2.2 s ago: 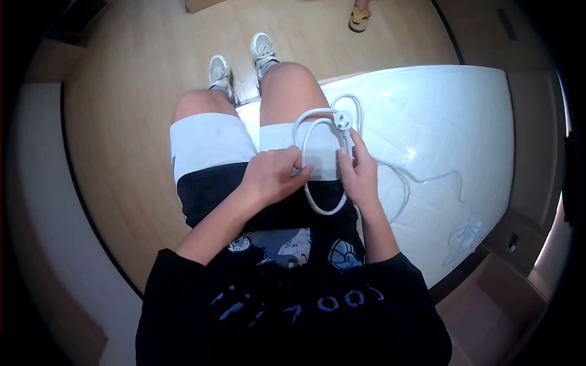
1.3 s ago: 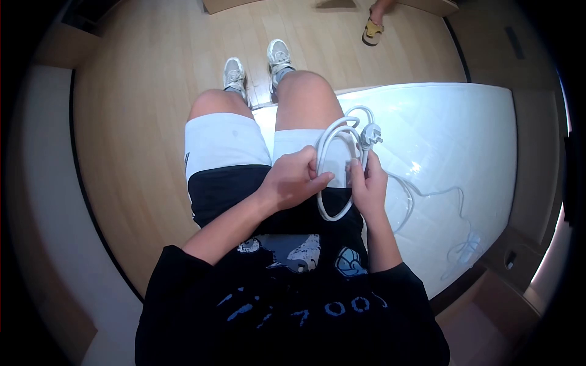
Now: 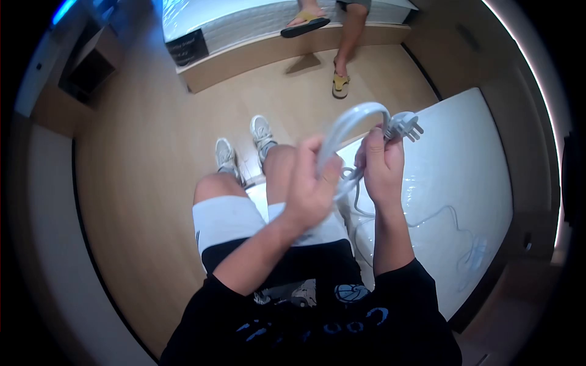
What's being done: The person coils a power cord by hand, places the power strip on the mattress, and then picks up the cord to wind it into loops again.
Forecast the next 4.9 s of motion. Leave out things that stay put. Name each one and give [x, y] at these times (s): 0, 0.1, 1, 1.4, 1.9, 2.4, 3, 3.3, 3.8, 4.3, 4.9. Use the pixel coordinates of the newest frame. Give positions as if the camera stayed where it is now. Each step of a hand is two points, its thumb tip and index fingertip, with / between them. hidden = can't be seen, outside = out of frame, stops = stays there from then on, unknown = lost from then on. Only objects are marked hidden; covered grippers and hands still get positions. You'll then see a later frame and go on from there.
white power strip cord with plug: [355, 145] [388, 150] [440, 82] [382, 94] [358, 176] [348, 156] [323, 140] [319, 152] [306, 159] [302, 160] [299, 164]
left hand: [340, 159]/[329, 140] [376, 192]/[375, 159] [355, 140]/[356, 129] [333, 149]/[327, 137] [350, 176]/[348, 148] [321, 151]/[318, 141] [303, 134]/[304, 124] [304, 152]/[298, 128] [273, 145]/[289, 144] [269, 146]/[281, 156] [265, 150]/[282, 165]
right hand: [373, 130]/[366, 135] [397, 121]/[389, 121] [448, 39]/[431, 32] [395, 62]/[390, 66] [327, 150]/[320, 154] [344, 167]/[338, 178] [365, 137]/[343, 156] [355, 140]/[338, 157] [328, 147]/[317, 145] [317, 150]/[310, 147] [314, 152]/[307, 154]

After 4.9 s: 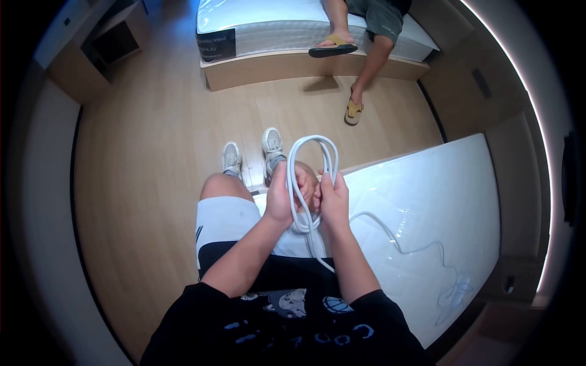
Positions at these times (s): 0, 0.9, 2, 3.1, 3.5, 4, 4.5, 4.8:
white power strip cord with plug: [311, 181] [321, 176] [305, 184] [211, 168] [179, 200] [177, 222] [192, 183] [235, 193]
left hand: [284, 162]/[296, 179] [306, 180]/[307, 192] [302, 187]/[308, 196] [226, 182]/[232, 174] [227, 213]/[227, 203] [238, 209]/[237, 198] [172, 181]/[178, 164] [218, 191]/[227, 173]
right hand: [326, 173]/[319, 174] [335, 171]/[331, 172] [311, 183]/[323, 191] [312, 257]/[305, 250] [319, 260]/[320, 249] [367, 283]/[363, 276] [298, 245]/[287, 215] [286, 221]/[274, 231]

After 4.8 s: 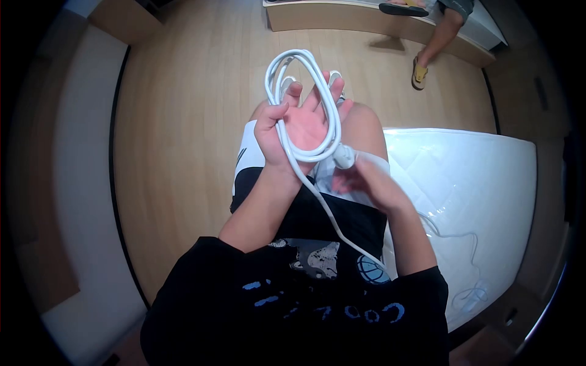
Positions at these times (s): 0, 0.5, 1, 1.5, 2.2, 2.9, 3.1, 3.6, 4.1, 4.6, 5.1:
white power strip cord with plug: [303, 107] [324, 153] [346, 166] [359, 180] [344, 211] [347, 211] [353, 211] [386, 197] [369, 197] [366, 191] [357, 184]
left hand: [284, 101]/[297, 84] [306, 150]/[343, 137] [339, 160]/[344, 155] [339, 169]/[346, 165] [350, 196]/[355, 188] [352, 176]/[359, 175] [359, 178]/[373, 177] [374, 185]/[386, 167] [370, 196]/[395, 168] [362, 172]/[377, 162] [360, 192]/[378, 158]
right hand: [352, 157]/[335, 167] [376, 151]/[346, 148] [367, 146]/[357, 136] [383, 187]/[386, 169] [362, 242]/[366, 216] [359, 219]/[323, 184] [360, 224]/[332, 191] [390, 231]/[368, 170] [387, 212]/[344, 179] [382, 191]/[354, 168] [376, 172]/[355, 185]

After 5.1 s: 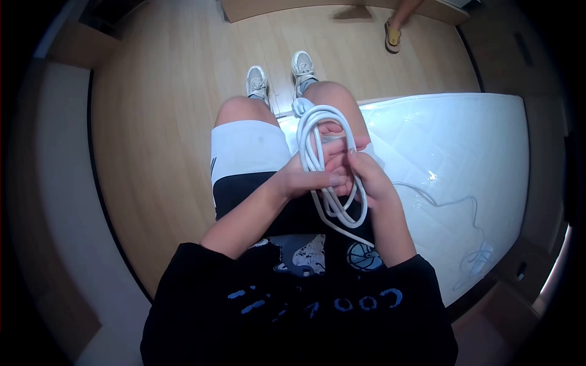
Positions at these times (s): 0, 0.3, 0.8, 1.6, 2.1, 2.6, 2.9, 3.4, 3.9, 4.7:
white power strip cord with plug: [331, 166] [311, 139] [296, 141] [236, 119] [366, 180] [341, 163] [345, 160] [344, 148] [344, 118] [327, 104]
left hand: [335, 175]/[351, 132] [316, 151]/[316, 106] [305, 153]/[309, 102] [201, 104]/[223, 52] [344, 201]/[378, 170] [335, 173]/[365, 165] [336, 176]/[368, 168] [336, 164]/[357, 155] [341, 134]/[348, 118] [335, 108]/[337, 78]
right hand: [351, 147]/[330, 166] [336, 183]/[335, 148] [307, 193]/[308, 160] [364, 213]/[364, 210] [378, 161]/[380, 160] [377, 165]/[370, 156] [383, 167]/[378, 157] [403, 183]/[394, 179] [397, 143]/[384, 135] [362, 146]/[353, 122]

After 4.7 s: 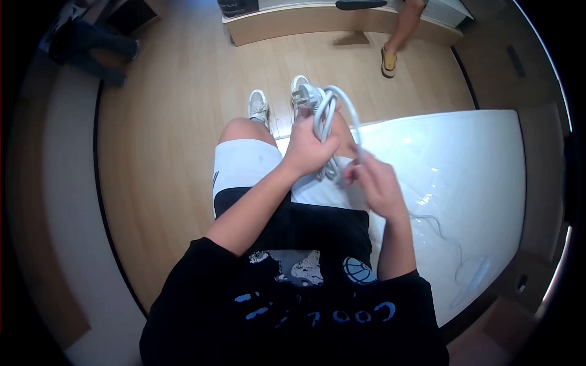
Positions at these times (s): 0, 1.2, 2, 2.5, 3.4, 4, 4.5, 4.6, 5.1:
white power strip cord with plug: [326, 133] [237, 129] [347, 191] [341, 186] [335, 163] [309, 147] [293, 147] [294, 149] [282, 149]
left hand: [332, 136]/[335, 109] [209, 125]/[225, 81] [336, 216]/[358, 187] [340, 210]/[359, 183] [350, 182]/[345, 141] [328, 162]/[316, 98] [280, 181]/[305, 98] [282, 184]/[305, 100] [263, 156]/[283, 94]
right hand: [356, 170]/[348, 149] [346, 194]/[342, 180] [362, 182]/[363, 151] [390, 186]/[381, 191] [399, 198]/[390, 184] [353, 186]/[354, 179] [326, 184]/[327, 182] [322, 187]/[323, 186] [332, 188]/[337, 157]

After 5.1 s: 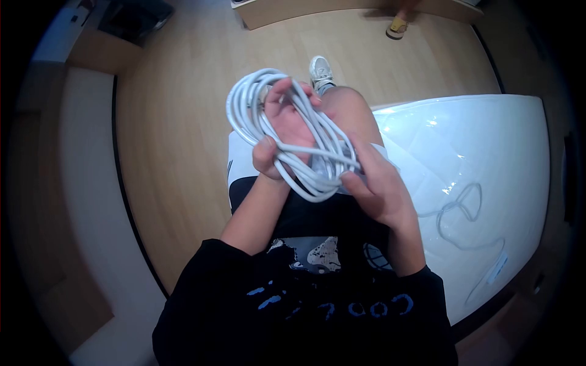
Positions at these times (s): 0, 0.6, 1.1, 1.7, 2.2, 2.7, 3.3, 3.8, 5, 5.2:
white power strip cord with plug: [290, 135] [231, 128] [251, 123] [367, 158] [355, 183] [356, 178] [361, 164] [318, 112] [276, 114] [293, 117]
left hand: [268, 144]/[287, 78] [193, 142]/[200, 84] [199, 99]/[274, 78] [373, 184]/[374, 145] [364, 210]/[381, 178] [366, 208]/[383, 176] [365, 171]/[364, 155] [352, 147]/[325, 72] [256, 120]/[281, 58] [285, 126]/[304, 71]
right hand: [345, 173]/[350, 140] [348, 188]/[344, 173] [360, 186]/[362, 180] [364, 166]/[368, 145] [395, 167]/[398, 167] [397, 177]/[393, 176] [424, 169]/[425, 156] [382, 185]/[376, 157] [400, 168]/[403, 163] [389, 187]/[388, 175]

